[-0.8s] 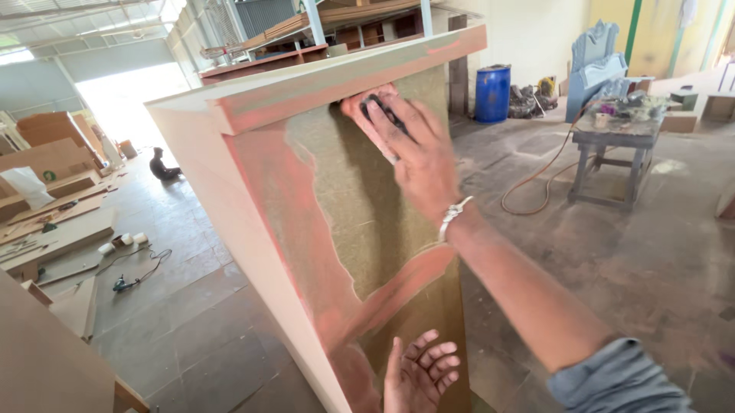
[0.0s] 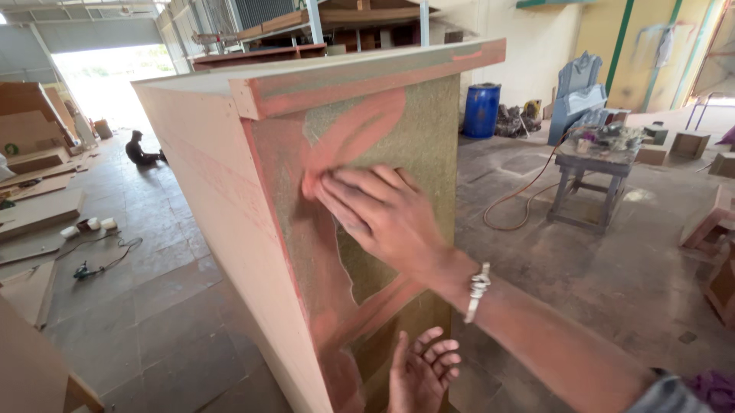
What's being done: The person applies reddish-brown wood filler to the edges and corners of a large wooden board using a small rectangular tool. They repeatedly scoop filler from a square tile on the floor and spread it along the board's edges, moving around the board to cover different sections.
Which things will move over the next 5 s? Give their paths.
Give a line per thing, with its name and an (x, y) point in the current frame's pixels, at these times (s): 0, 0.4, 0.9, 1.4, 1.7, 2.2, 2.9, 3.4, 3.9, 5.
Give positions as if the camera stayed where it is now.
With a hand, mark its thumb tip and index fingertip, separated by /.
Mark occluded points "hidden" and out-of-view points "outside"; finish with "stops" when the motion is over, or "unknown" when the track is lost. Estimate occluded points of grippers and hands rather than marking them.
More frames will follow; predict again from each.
small rectangular putty scraper: (325, 192) (469, 110) (446, 109) (473, 135) (517, 54) (469, 48) (463, 62) (363, 79) (375, 92) (490, 57)
left hand: (402, 334)/(438, 334) (380, 330)/(419, 329) (380, 340)/(418, 341) (396, 336)/(436, 342) (402, 336)/(442, 342) (402, 347)/(446, 361) (370, 366)/(413, 381) (352, 379)/(398, 399) (327, 389)/(371, 405) (429, 296)/(469, 304)
right hand: (338, 208)/(322, 183) (471, 127)/(463, 93) (445, 126)/(445, 93) (480, 129)/(473, 120) (512, 62)/(506, 80) (471, 46)/(446, 29) (456, 73)/(462, 71) (367, 104)/(338, 35) (383, 123)/(374, 69) (472, 94)/(502, 46)

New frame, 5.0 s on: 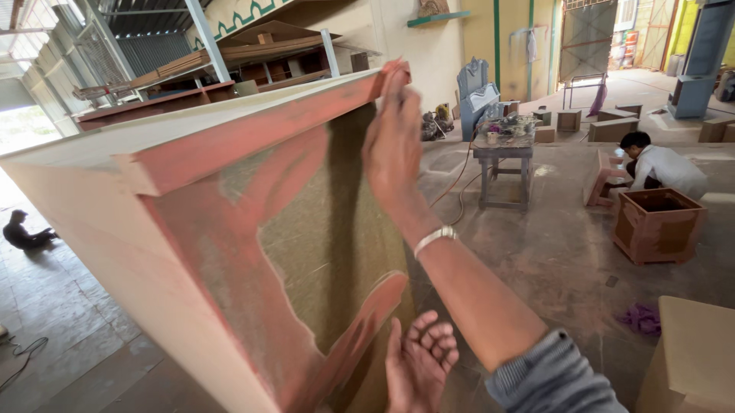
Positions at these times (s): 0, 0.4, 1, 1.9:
small rectangular putty scraper: (394, 78) (419, 70) (434, 79) (423, 74)
left hand: (393, 321)/(432, 317) (409, 253)/(449, 244) (414, 216)/(457, 204) (396, 230)/(438, 214)
right hand: (386, 115)/(402, 67) (417, 80)/(421, 85) (437, 71)/(428, 86) (419, 78)/(412, 94)

